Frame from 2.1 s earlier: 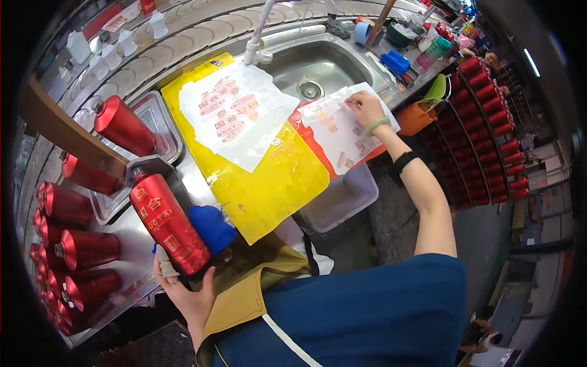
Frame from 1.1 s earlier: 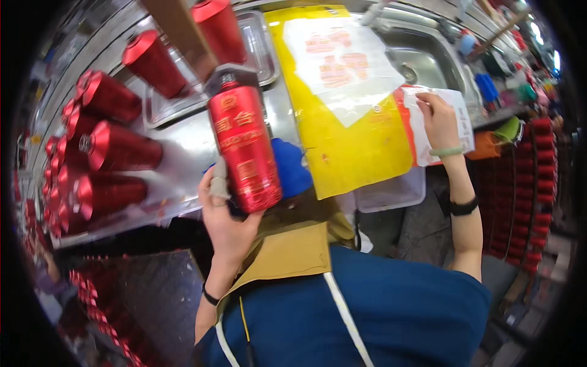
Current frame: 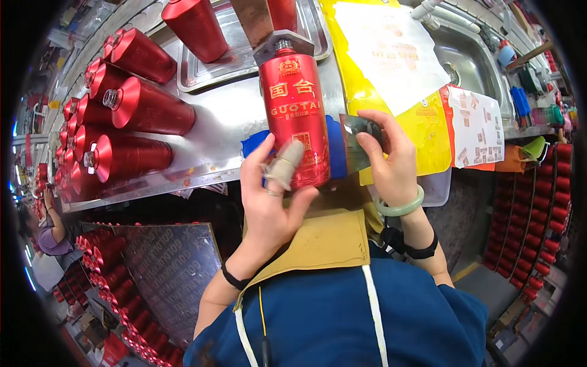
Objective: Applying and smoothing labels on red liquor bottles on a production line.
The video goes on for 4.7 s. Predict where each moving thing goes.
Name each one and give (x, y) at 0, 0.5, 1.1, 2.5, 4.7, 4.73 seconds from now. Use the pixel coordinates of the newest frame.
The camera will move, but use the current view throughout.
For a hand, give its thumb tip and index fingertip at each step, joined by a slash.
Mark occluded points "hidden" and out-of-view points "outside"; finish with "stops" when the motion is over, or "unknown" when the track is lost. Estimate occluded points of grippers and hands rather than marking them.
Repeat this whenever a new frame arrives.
red liquor bottle: (295, 119) (295, 118) (296, 118) (317, 221) hidden hidden
dark scraper card: (360, 138) (367, 122) (305, 93) (393, 220) (308, 207) (313, 206)
left hand: (309, 184)/(288, 141) (318, 188)/(299, 143) (308, 182)/(267, 116) (207, 177)/(205, 159) (145, 144)/(113, 145) (145, 141)/(117, 145)
right hand: (360, 136)/(361, 117) (370, 122)/(373, 104) (317, 108)/(302, 99) (384, 282)/(326, 184) (293, 219)/(293, 211) (298, 216)/(299, 209)

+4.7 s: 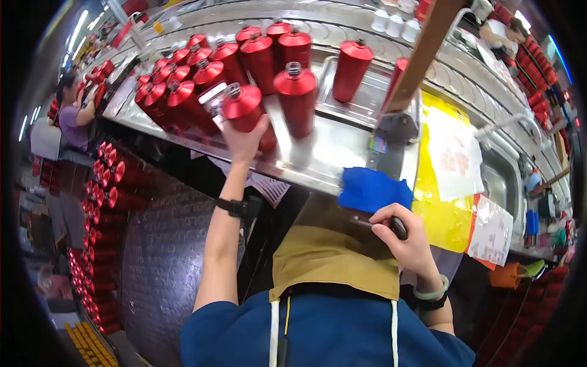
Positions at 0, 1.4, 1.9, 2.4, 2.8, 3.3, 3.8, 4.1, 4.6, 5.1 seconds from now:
red liquor bottle: (247, 116) (404, 166) (402, 165) (405, 162) (401, 163) stops
dark scraper card: (387, 226) hidden hidden hidden hidden (426, 142) (426, 140) (425, 138) (424, 138) (422, 170)
gold lettering label decal: hidden (459, 162) (465, 173) (457, 166) (442, 155) (401, 158) (400, 157) (400, 156) (400, 156) (395, 162)
left hand: (267, 118)/(237, 102) (398, 171)/(379, 138) (394, 172)/(376, 140) (398, 175)/(381, 139) (406, 181)/(389, 144) (403, 168)/(389, 136) (404, 164)/(390, 137) (404, 167)/(389, 138) (403, 168)/(388, 138) (389, 145)/(380, 131)
right hand: (373, 229)/(377, 224) (466, 190)/(461, 177) (471, 178)/(474, 183) (488, 167)/(489, 168) (458, 151)/(455, 146) (410, 144)/(409, 136) (408, 139)/(409, 132) (409, 137)/(410, 131) (408, 139)/(409, 132) (407, 155)/(408, 150)

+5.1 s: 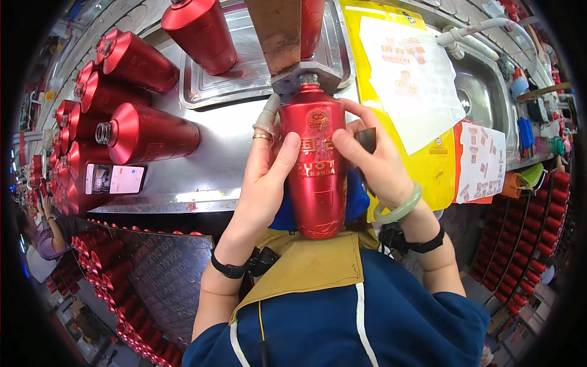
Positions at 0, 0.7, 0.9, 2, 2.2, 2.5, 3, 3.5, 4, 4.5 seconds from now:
dark scraper card: (365, 142) (366, 147) (366, 146) (371, 146) (367, 143) (367, 143) (365, 127) (364, 125) (369, 103) (377, 132)
left hand: (292, 135)/(280, 102) (307, 146)/(280, 100) (310, 147)/(284, 102) (326, 165)/(283, 103) (295, 141)/(279, 106) (284, 139)/(276, 107) (294, 119)/(283, 90) (301, 120)/(286, 91) (298, 116)/(286, 91) (291, 118)/(287, 98)
right hand: (331, 135)/(336, 109) (331, 146)/(337, 108) (330, 144)/(338, 107) (345, 125)/(335, 108) (338, 132)/(335, 106) (332, 141)/(334, 109) (325, 118)/(328, 98) (319, 121)/(329, 101) (365, 89)/(370, 67) (350, 124)/(347, 111)

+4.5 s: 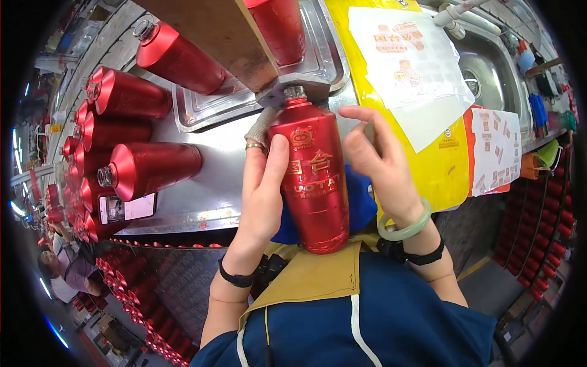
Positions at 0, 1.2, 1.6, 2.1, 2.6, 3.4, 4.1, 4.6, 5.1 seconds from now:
dark scraper card: (374, 139) (357, 150) (359, 149) (357, 146) (356, 146) (382, 149) (382, 135) (295, 252) (273, 120)
gold lettering label decal: (308, 165) (308, 164) (317, 163) (316, 159) (318, 159) (304, 160) (298, 159) (315, 149) (309, 153)
left hand: (279, 137)/(277, 112) (256, 151)/(285, 128) unknown
right hand: (342, 136)/(340, 118) (322, 153)/(328, 118) (323, 154)/(331, 119) (306, 160)/(333, 108) (311, 150)/(332, 107) (388, 134)/(387, 119) (391, 130)/(386, 105) (322, 236)/(302, 231) (297, 157)/(290, 138)

